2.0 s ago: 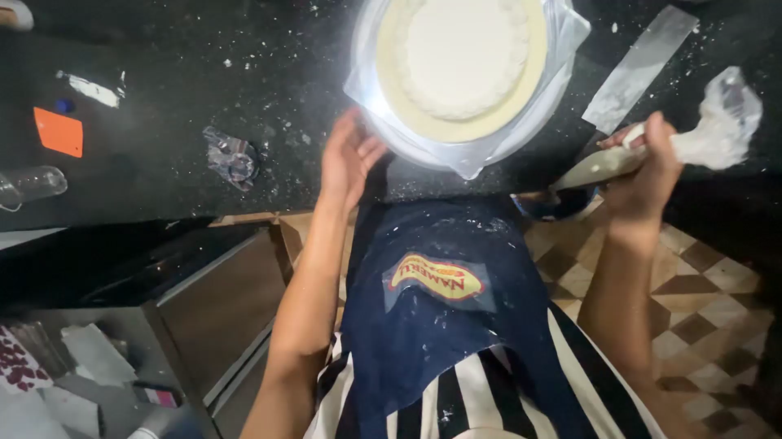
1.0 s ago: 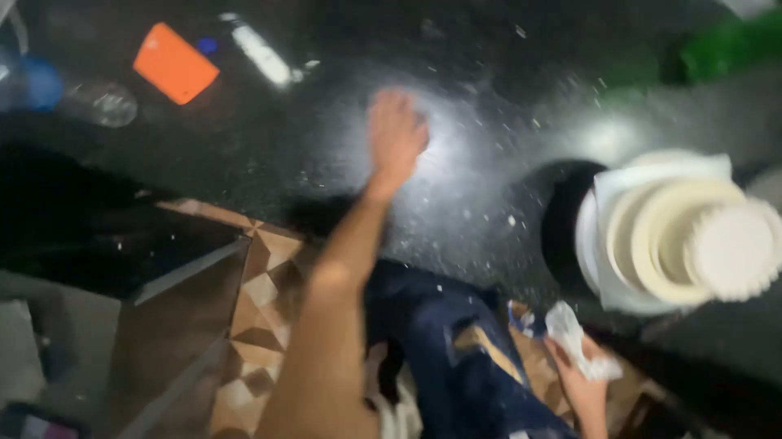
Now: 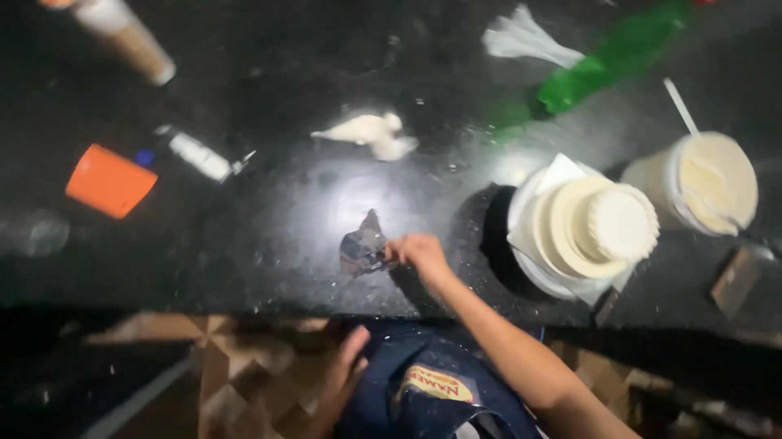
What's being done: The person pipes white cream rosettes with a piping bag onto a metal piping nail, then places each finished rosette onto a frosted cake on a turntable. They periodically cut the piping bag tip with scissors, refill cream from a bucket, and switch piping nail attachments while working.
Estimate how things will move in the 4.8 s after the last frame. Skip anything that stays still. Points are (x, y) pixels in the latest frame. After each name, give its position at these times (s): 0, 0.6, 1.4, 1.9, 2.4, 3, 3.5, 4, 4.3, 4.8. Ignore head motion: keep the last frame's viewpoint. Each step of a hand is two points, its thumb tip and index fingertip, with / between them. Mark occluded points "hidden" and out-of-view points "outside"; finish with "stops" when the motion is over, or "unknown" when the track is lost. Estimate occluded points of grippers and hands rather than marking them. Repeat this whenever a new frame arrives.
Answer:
small white cream piping bag: (367, 132) (367, 132) (367, 132) (367, 132) (367, 132) (367, 132) (367, 132) (367, 132) (367, 132) (383, 189)
dark patterned cloth: (364, 248) (373, 264) (385, 286) stops
large clear plastic piping bag: (528, 40) (528, 40) (506, 62) (443, 375) (467, 339) (397, 355) (397, 308) (397, 311) (362, 372) (344, 370)
left hand: (365, 362)/(362, 332) (488, 150)/(486, 140) (462, 99)/(458, 91) (447, 378)/(435, 357) (411, 378)/(402, 384) (416, 376)/(420, 367) (361, 326)/(371, 317) (355, 321)/(371, 307) (382, 342)/(385, 314) (382, 352)/(377, 350)
right hand: (400, 250)/(404, 260) (525, 404)/(526, 401) (541, 413)/(544, 399) (462, 369)/(463, 357) (503, 300)/(486, 305) (411, 417)/(367, 353) (440, 285)/(403, 270) (396, 333)/(382, 302) (388, 404)/(334, 365) (404, 188)/(385, 173)

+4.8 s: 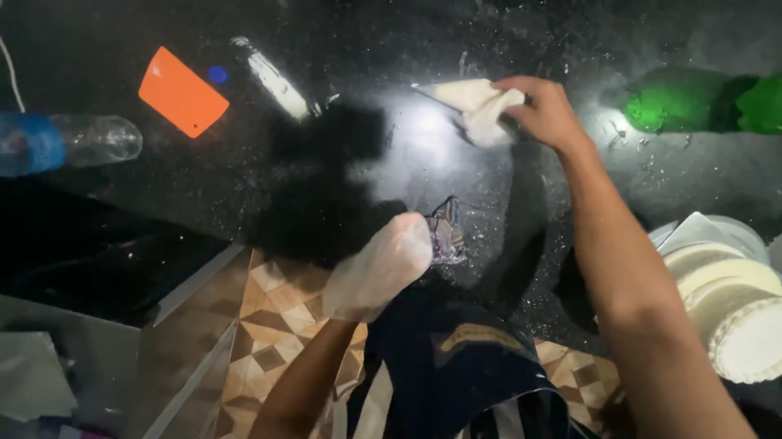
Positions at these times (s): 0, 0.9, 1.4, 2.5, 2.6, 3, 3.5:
small white cream piping bag: (477, 100) (538, 214) (568, 212) (528, 211) (530, 211) (534, 192) (500, 156)
large clear plastic piping bag: (379, 268) (442, 289) (437, 288) (452, 283) (453, 281) (446, 263) (445, 252)
left hand: (423, 268)/(418, 264) (497, 297)/(494, 250) (500, 302)/(489, 250) (511, 277)/(503, 245) (512, 273)/(502, 243) (498, 244)/(486, 240) (500, 238)/(489, 229)
right hand: (509, 109)/(499, 83) (561, 167)/(536, 215) (605, 170)/(577, 200) (593, 183)/(554, 221) (592, 180)/(555, 222) (580, 166)/(551, 173) (556, 152)/(534, 199)

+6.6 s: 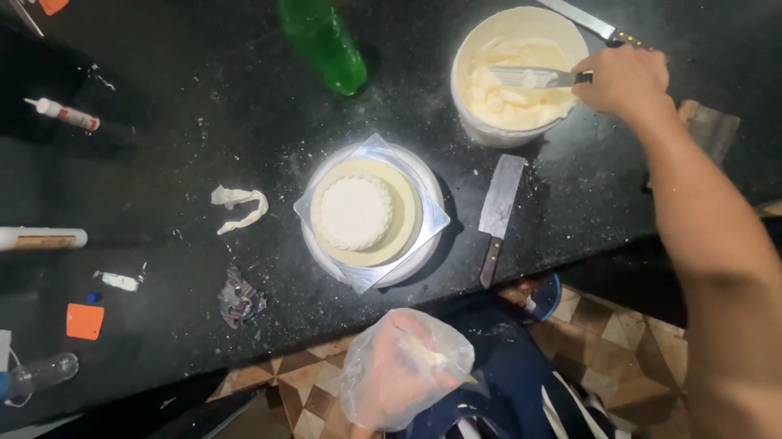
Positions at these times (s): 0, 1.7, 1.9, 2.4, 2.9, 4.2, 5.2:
large clear plastic piping bag: hidden (435, 341) (435, 334) (439, 335) (442, 319) (449, 321) (548, 290)
black-handled icing spatula: (546, 78) hidden (571, 103) (533, 101) (611, 164) hidden (531, 145)

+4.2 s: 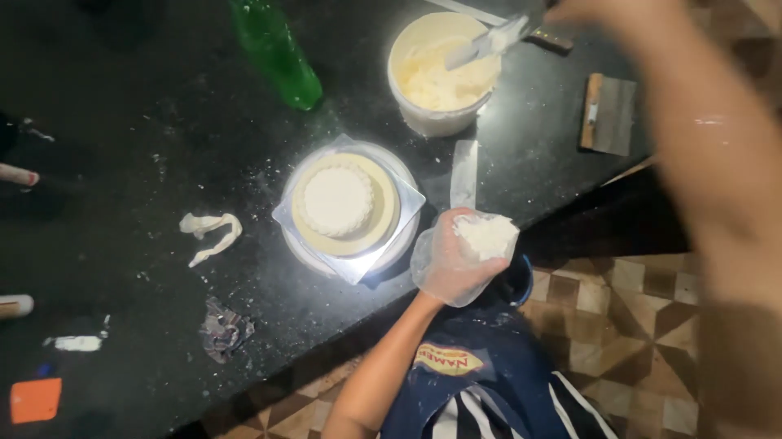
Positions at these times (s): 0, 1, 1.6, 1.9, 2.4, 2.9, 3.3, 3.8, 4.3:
large clear plastic piping bag: (464, 255) (545, 184) (561, 140) (564, 96) (533, 6) outside outside outside outside
left hand: (502, 260)/(476, 218) (559, 198)/(551, 172) (585, 143)/(577, 94) (610, 63)/(595, 21) outside outside outside outside outside

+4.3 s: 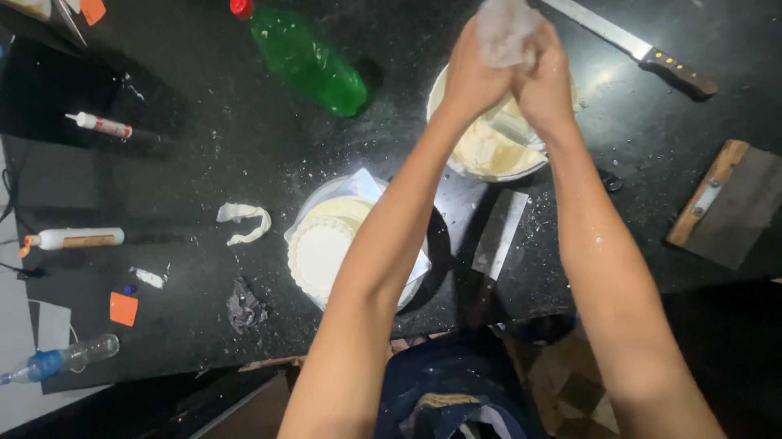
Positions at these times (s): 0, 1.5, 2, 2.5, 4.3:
dark patterned cloth: (246, 306) (246, 306) (246, 306) (240, 276) (201, 299)
large clear plastic piping bag: (506, 43) hidden hidden (315, 313) (232, 243)
left hand: (514, 43)/(505, 15) (428, 376)/(427, 352) (290, 341)/(283, 322) (237, 289)/(227, 278) (9, 165)/(17, 161)

